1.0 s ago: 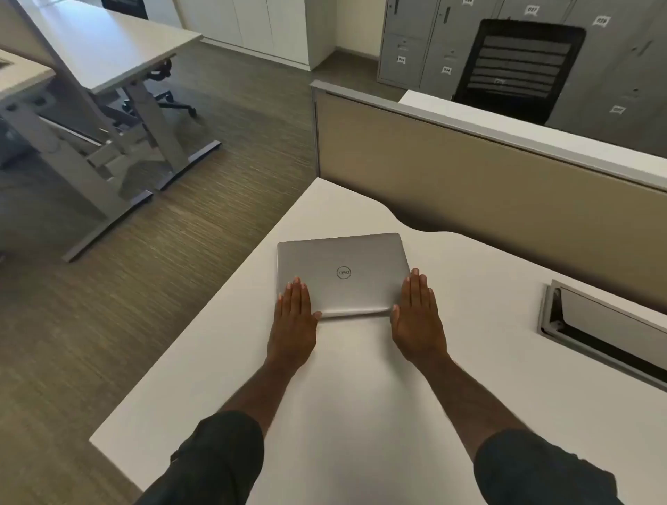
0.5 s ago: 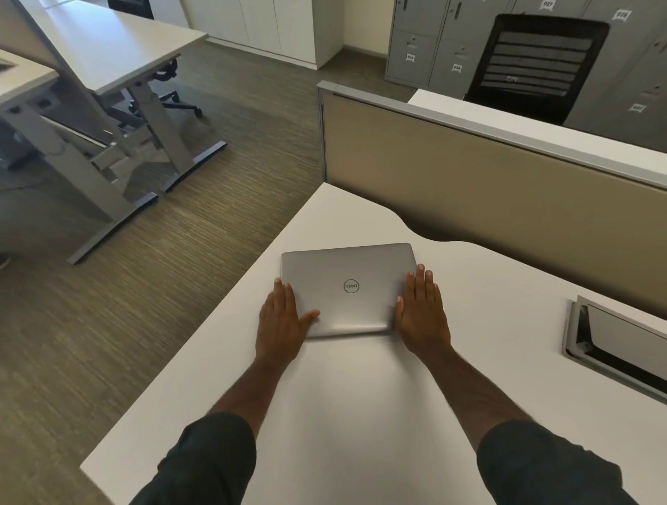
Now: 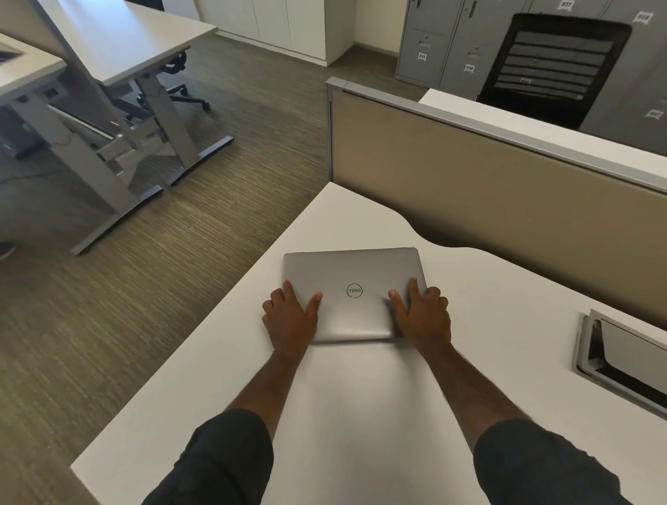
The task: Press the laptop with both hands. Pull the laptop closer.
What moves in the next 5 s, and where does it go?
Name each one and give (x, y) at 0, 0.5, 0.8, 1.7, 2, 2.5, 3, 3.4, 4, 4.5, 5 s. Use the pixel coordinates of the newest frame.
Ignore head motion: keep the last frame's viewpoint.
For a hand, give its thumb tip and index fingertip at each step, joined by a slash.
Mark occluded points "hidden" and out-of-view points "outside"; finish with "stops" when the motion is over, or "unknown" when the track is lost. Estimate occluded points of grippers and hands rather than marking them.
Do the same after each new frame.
silver Dell laptop: (354, 292) (356, 290) (358, 294) (373, 353) (381, 383) (387, 425) (404, 476) outside outside outside outside
left hand: (318, 296)/(285, 285) (317, 292)/(286, 275) (319, 292)/(287, 274) (325, 354)/(288, 323) (329, 383)/(291, 347) (332, 427)/(291, 384) (344, 476)/(300, 427) outside/(312, 462) outside/(326, 496) outside/(333, 502) outside/(339, 502)
right hand: (393, 294)/(415, 283) (395, 283)/(417, 272) (397, 289)/(421, 276) (423, 354)/(452, 328) (432, 382)/(465, 354) (444, 425)/(476, 390) (464, 478)/(498, 439) outside/(517, 484) outside outside outside

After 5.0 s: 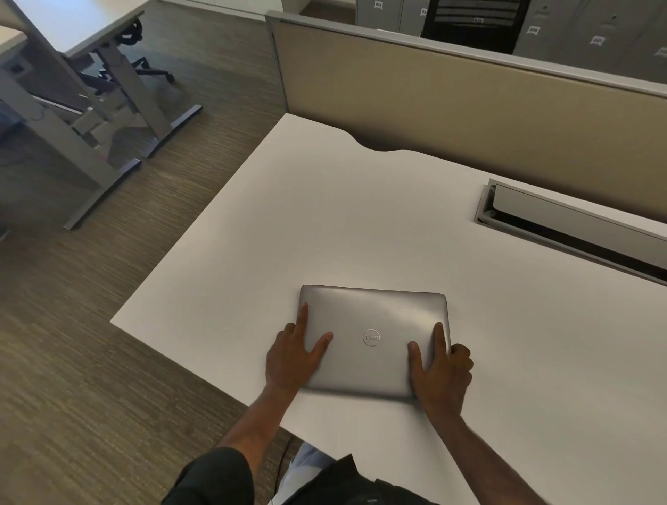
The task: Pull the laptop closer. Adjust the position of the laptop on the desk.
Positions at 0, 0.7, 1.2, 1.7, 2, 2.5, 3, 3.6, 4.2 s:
left hand: (328, 333)/(301, 302) (330, 334)/(302, 306) (339, 332)/(302, 303) (336, 329)/(302, 293) (338, 327)/(307, 286) (346, 320)/(322, 274) (344, 322)/(324, 278) (342, 322)/(323, 282) (338, 315)/(321, 284)
right hand: (414, 348)/(441, 332) (413, 349)/(440, 334) (404, 344)/(436, 331) (404, 340)/(437, 329) (405, 347)/(442, 339) (413, 352)/(453, 350) (409, 356)/(448, 357) (413, 364)/(442, 364) (418, 357)/(456, 357)

